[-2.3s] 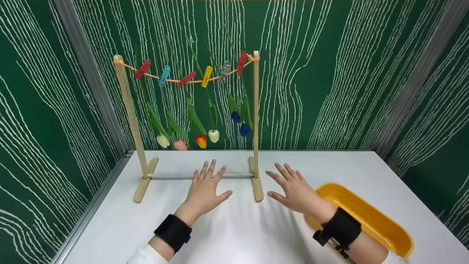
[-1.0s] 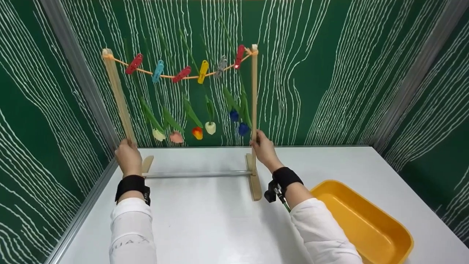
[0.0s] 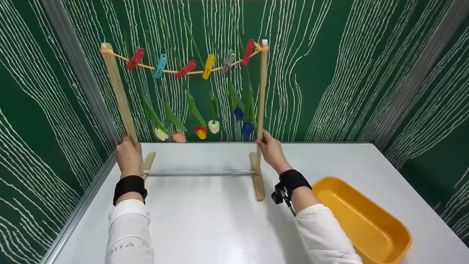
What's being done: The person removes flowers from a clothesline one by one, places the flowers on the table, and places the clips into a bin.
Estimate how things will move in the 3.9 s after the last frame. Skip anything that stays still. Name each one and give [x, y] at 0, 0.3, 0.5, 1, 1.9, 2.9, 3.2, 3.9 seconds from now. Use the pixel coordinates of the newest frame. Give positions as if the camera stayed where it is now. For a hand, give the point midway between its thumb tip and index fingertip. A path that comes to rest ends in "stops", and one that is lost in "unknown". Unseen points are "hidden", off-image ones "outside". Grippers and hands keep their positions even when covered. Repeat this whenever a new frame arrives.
wooden clothesline rack: [201, 172] [204, 175] [207, 178] [216, 186] [224, 199] [227, 209] stops
red clothespin: [248, 52] [256, 53] [261, 54] [277, 61] [295, 69] [305, 77] stops
gray clothespin: [228, 62] [236, 61] [239, 63] [254, 71] [269, 80] [278, 90] stops
yellow clothespin: [208, 67] [214, 67] [218, 68] [231, 76] [245, 86] [251, 96] stops
red clothespin: [185, 69] [191, 69] [194, 70] [205, 78] [216, 88] [220, 98] stops
light blue clothespin: [160, 66] [164, 66] [168, 67] [177, 74] [186, 85] [188, 94] stops
red clothespin: [136, 59] [139, 60] [142, 61] [150, 66] [158, 77] [157, 85] stops
blue tulip: [249, 104] [256, 105] [259, 106] [276, 117] [292, 127] [302, 137] stops
blue tulip: [234, 94] [241, 96] [245, 97] [259, 109] [272, 118] [280, 129] stops
white tulip: [213, 103] [221, 108] [221, 108] [234, 118] [246, 129] [253, 143] stops
red-orange tulip: [192, 106] [199, 109] [201, 111] [211, 119] [222, 131] [224, 144] stops
pink tulip: [170, 114] [179, 117] [177, 119] [188, 127] [190, 141] [196, 153] stops
white tulip: [148, 110] [156, 114] [156, 115] [166, 123] [166, 137] [169, 148] stops
left hand: [143, 139] [146, 142] [148, 145] [157, 163] [161, 178] [161, 189] [161, 189] [187, 184]
right hand: [266, 135] [272, 138] [275, 140] [287, 150] [301, 162] [309, 174] [308, 173] [327, 149]

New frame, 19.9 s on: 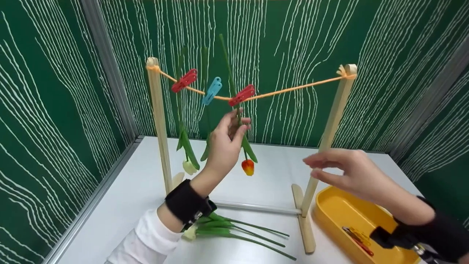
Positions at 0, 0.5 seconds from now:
right hand: [317, 168] [278, 107]

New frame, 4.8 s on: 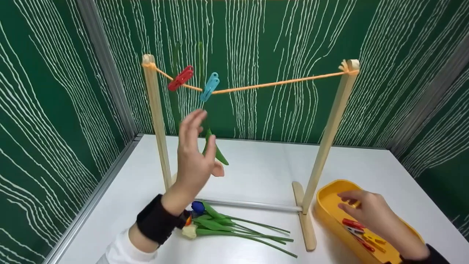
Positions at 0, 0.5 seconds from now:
left hand: [220, 124] [220, 112]
right hand: [345, 202] [300, 174]

